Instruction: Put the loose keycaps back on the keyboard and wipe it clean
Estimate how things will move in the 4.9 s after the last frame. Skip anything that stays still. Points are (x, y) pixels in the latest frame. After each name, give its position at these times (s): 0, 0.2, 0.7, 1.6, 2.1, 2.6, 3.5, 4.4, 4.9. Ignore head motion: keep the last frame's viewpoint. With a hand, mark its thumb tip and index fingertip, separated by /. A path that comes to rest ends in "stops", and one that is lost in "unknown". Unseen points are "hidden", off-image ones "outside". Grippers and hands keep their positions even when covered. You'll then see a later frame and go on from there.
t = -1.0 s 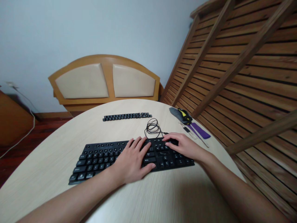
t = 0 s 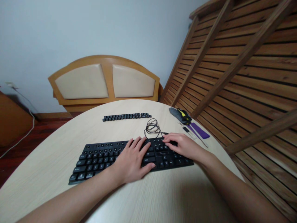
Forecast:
black keyboard: (133, 159) (133, 159) (133, 159) (133, 159) (133, 159) (133, 159) (133, 159) (132, 158) (141, 153)
black keycap: (151, 116) (151, 116) (151, 116) (151, 116) (149, 115) (158, 116) (159, 139) (159, 140) (164, 143)
left hand: (155, 165)/(151, 144) (155, 165)/(151, 144) (155, 164)/(151, 144) (156, 164)/(151, 143) (156, 164)/(151, 143) (156, 164)/(151, 143) (155, 164)/(150, 144) (155, 165)/(151, 144) (160, 166)/(157, 149)
right hand: (167, 144)/(163, 145) (167, 144)/(164, 146) (168, 144)/(164, 147) (152, 116)/(151, 113) (150, 118)/(149, 115) (158, 117)/(157, 115) (163, 144)/(158, 142) (163, 142)/(158, 143) (168, 145)/(165, 142)

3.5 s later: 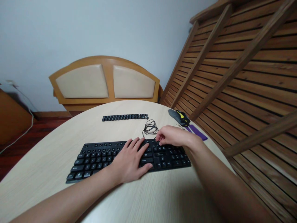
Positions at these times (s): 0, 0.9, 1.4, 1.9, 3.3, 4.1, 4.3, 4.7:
black keyboard: (130, 159) (130, 158) (139, 153) (142, 150) (141, 148) stops
black keycap: (157, 139) (157, 141) (162, 144) hidden hidden hidden hidden hidden
left hand: (152, 165)/(149, 145) (152, 165)/(149, 144) (158, 167)/(155, 150) (158, 165)/(156, 147) (154, 161)/(156, 148) (152, 161)/(154, 149) unknown
right hand: (161, 145)/(157, 143) (162, 143)/(157, 144) (166, 146)/(163, 144) (162, 138)/(161, 139) (161, 138)/(160, 139) (161, 141)/(160, 140) stops

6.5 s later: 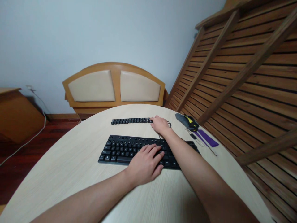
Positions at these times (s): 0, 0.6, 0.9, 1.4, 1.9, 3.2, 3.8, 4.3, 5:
black keycap: (151, 121) (159, 135) (162, 140) (162, 142) (162, 144) hidden hidden hidden hidden
black keycap: hidden (147, 122) (147, 122) (147, 122) (147, 122) (147, 122) (146, 121) (148, 124) (153, 140)
left hand: (163, 166)/(164, 154) (162, 166)/(164, 153) (161, 166)/(164, 154) (160, 165)/(164, 154) (160, 165)/(163, 154) (159, 156)/(158, 147) (147, 126)/(148, 123) (148, 127)/(148, 128) (152, 143)/(154, 141)
right hand: (152, 123)/(151, 120) (161, 137)/(158, 134) (163, 141)/(160, 140) (163, 143)/(162, 144) (163, 145)/(161, 144) (162, 147)/(158, 142) stops

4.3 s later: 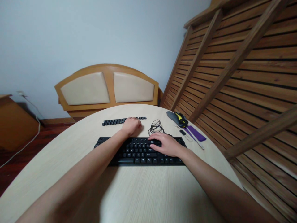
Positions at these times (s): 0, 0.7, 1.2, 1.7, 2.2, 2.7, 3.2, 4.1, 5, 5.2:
black keycap: (139, 123) (143, 138) (146, 142) (146, 142) (147, 142) (145, 142) hidden hidden hidden hidden
black keycap: hidden (135, 121) (135, 121) (135, 121) (135, 121) (135, 121) (135, 121) (135, 121) (140, 134) (141, 140)
left hand: (140, 126)/(140, 127) (142, 141)/(144, 139) (145, 144)/(147, 141) (145, 144)/(148, 143) (144, 144)/(148, 143) (144, 143)/(146, 144) (144, 146)/(146, 147) (135, 129)/(136, 125) (140, 136)/(140, 134) (141, 141)/(142, 140)
right hand: (151, 145)/(148, 141) (151, 146)/(147, 141) (151, 146)/(147, 141) (151, 146)/(147, 141) (151, 146)/(147, 141) (151, 147)/(145, 145) stops

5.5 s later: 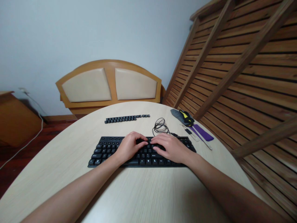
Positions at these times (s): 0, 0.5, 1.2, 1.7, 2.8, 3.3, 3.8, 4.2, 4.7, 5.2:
right hand: (154, 148)/(150, 145) (155, 147)/(150, 144) (155, 147)/(150, 144) (155, 147)/(150, 145) (150, 153)/(147, 143) stops

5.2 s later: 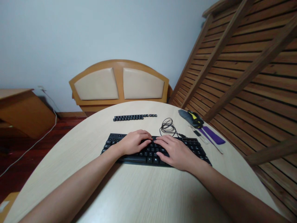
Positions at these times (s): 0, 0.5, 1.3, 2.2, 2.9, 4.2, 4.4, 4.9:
black keycap: (142, 118) (142, 118) (145, 125) (149, 140) (150, 140) (148, 141) hidden hidden
left hand: (151, 141)/(153, 141) (142, 127)/(144, 123) (143, 125)/(146, 127) (148, 141)/(151, 140) (148, 142)/(151, 142) (148, 145)/(151, 144) (149, 144)/(151, 142) (141, 129)/(142, 126)
right hand: (158, 153)/(154, 144) (158, 153)/(154, 144) (158, 153)/(154, 144) (158, 152)/(154, 143) (158, 151)/(154, 143) (156, 165)/(148, 144) (156, 165)/(149, 145) (159, 166)/(151, 147)

